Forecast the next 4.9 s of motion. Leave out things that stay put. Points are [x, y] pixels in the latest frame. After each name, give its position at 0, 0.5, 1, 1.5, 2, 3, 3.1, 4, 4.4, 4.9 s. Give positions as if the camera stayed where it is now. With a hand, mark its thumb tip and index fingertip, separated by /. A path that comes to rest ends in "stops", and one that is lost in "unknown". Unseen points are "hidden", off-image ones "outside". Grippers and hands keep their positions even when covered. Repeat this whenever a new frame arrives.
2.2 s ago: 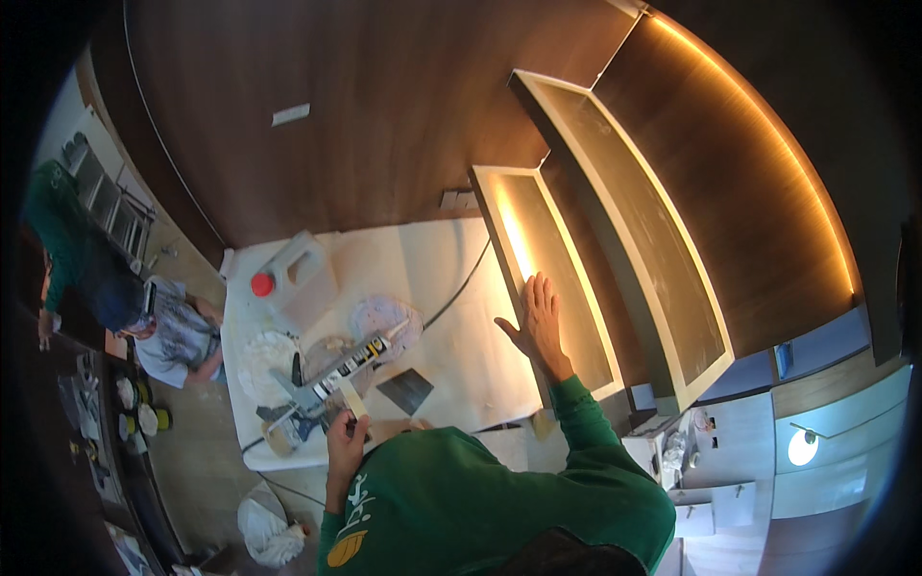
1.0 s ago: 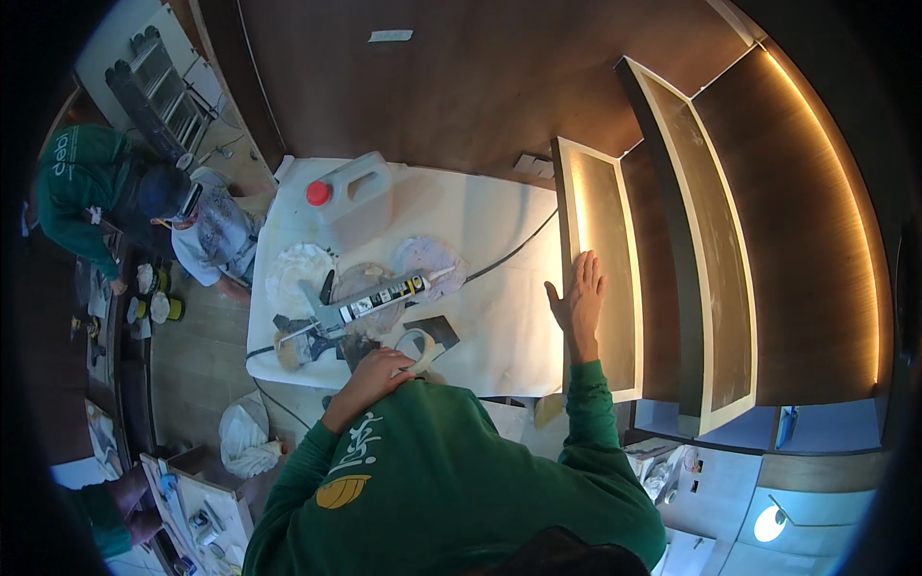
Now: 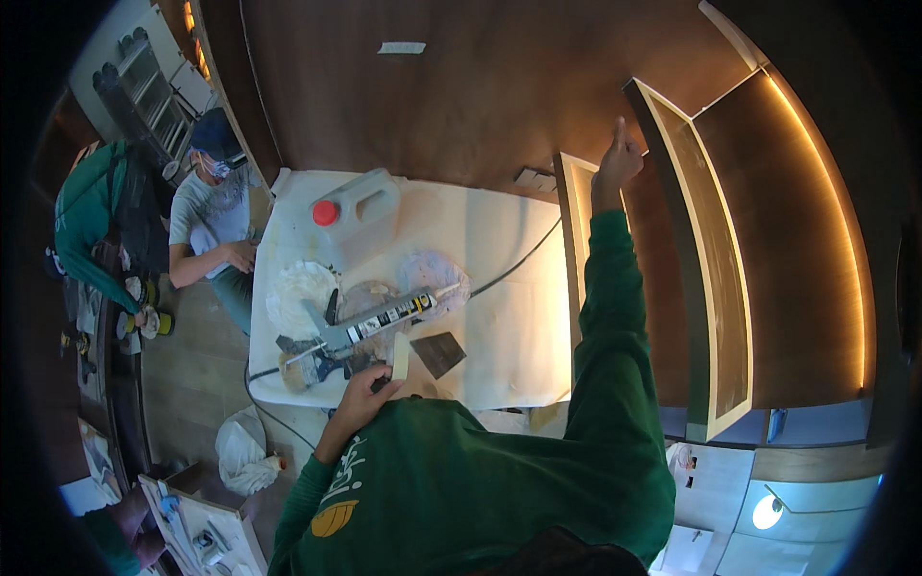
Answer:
roll of masking tape: [401, 357] [378, 332] [377, 331] [370, 338] [359, 328] [362, 326] [362, 324] [393, 343] stops
left hand: [400, 385]/[399, 378] [375, 360]/[376, 353] [375, 358]/[375, 354] [371, 363]/[371, 362] [361, 353]/[362, 352] [362, 351]/[363, 348] [362, 347]/[362, 344] [388, 365]/[387, 360] stops
right hand: [617, 125]/[611, 133] [625, 93]/[626, 98] [595, 119]/[609, 106] [594, 121]/[627, 92] [592, 118]/[629, 90] [596, 122]/[628, 95] [595, 123]/[620, 107] [657, 109]/[657, 97] [660, 101]/[661, 97] [645, 96]/[647, 92]

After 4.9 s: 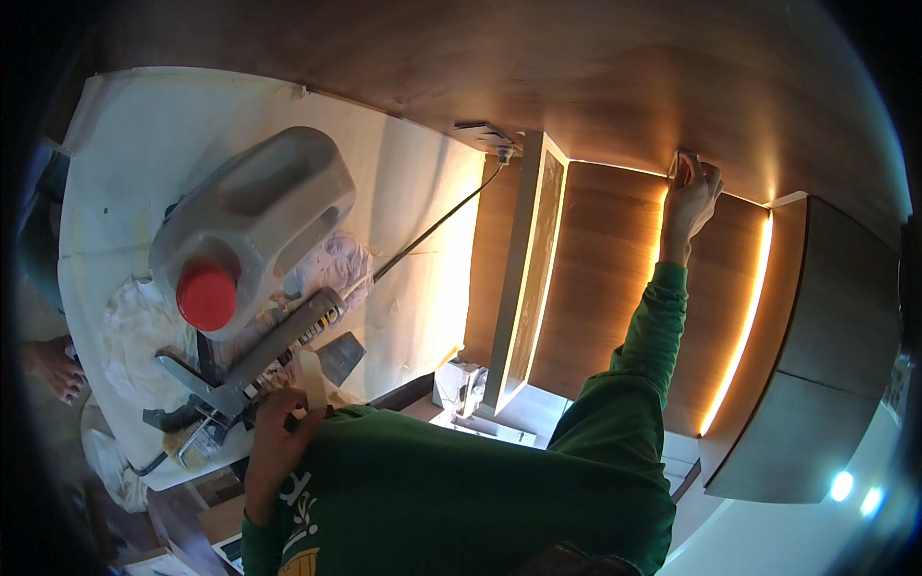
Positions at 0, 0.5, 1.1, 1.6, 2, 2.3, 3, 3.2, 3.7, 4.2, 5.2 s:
roll of masking tape: [310, 380] [306, 378] [303, 375] [301, 377] [298, 373] [298, 372] [304, 376] [323, 413] [285, 449] [259, 445] [590, 405]
left hand: [318, 417]/[311, 407] [315, 413]/[308, 403] [314, 410]/[307, 401] [312, 411]/[305, 402] [309, 406]/[301, 400] [310, 406]/[304, 403] [311, 415]/[307, 408] [329, 444]/[325, 435] [299, 469]/[301, 461] [275, 467]/[277, 456] [554, 449]/[541, 415]
right hand: [683, 160]/[685, 155] [684, 158]/[686, 154] [681, 161]/[683, 154] [680, 159]/[683, 150] [686, 164]/[690, 155] [676, 161]/[681, 155] [689, 199]/[692, 191] [648, 191]/[670, 183] [620, 139]/[639, 127] [624, 142]/[648, 131] [727, 382]/[718, 339]

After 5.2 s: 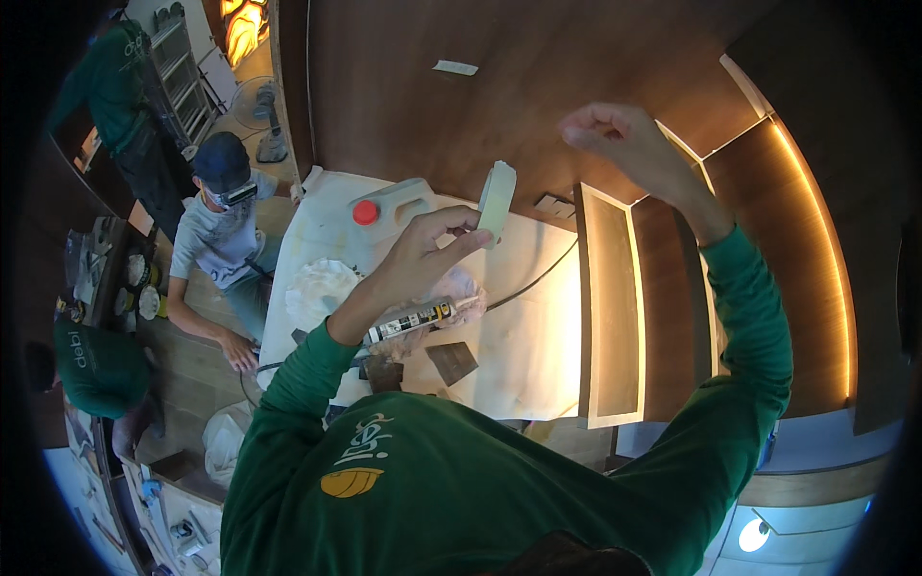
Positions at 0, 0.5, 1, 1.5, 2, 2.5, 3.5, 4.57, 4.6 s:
roll of masking tape: [496, 202] [566, 182] [573, 185] [532, 155] [532, 157] hidden hidden hidden hidden
left hand: [486, 239]/[490, 236] [563, 202]/[557, 210] [580, 187]/[572, 172] [549, 142]/[547, 113] [550, 147]/[547, 117] [609, 143]/[609, 122] [636, 154]/[641, 135] stops
right hand: [566, 138]/[560, 135] [591, 160]/[597, 155] [693, 122]/[696, 123] [592, 143]/[586, 153] [604, 137]/[595, 150] [640, 130]/[648, 135] [660, 130]/[671, 138] stops

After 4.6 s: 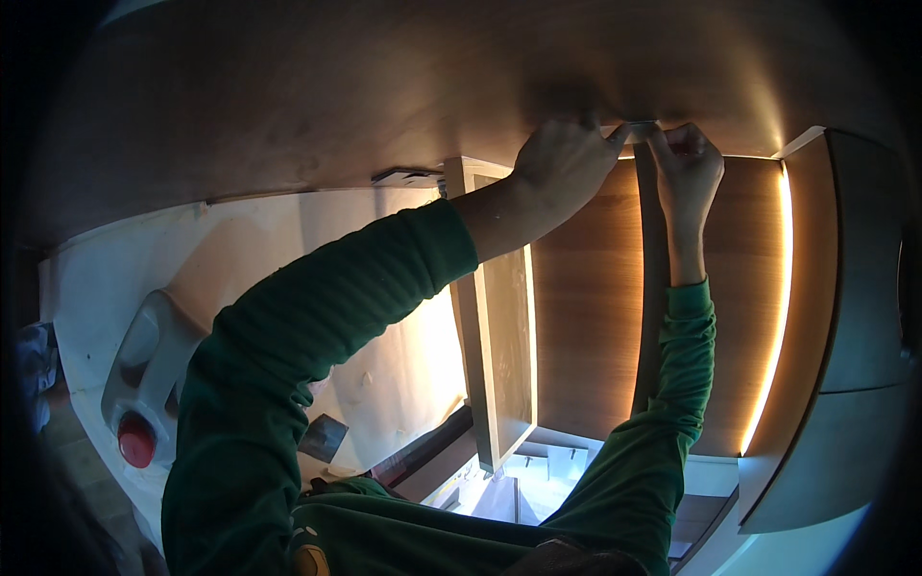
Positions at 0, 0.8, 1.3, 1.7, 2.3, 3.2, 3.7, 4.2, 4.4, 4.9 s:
roll of masking tape: hidden hidden hidden hidden hidden [576, 109] [558, 138] [565, 142] [567, 143] [576, 148]
left hand: [587, 149]/[620, 122] [587, 148]/[619, 118] [591, 146]/[618, 119] [585, 147]/[615, 121] [586, 137]/[604, 112] [586, 101]/[566, 112] [591, 99]/[587, 104] [598, 104]/[585, 108] [603, 110]/[589, 113] [603, 147]/[591, 131]
right hand: [651, 123]/[663, 146] [648, 120]/[662, 141] [657, 122]/[668, 143] [661, 122]/[674, 144] [665, 101]/[660, 103] [637, 155]/[637, 123] [608, 142]/[613, 107] [608, 140]/[612, 109] stops

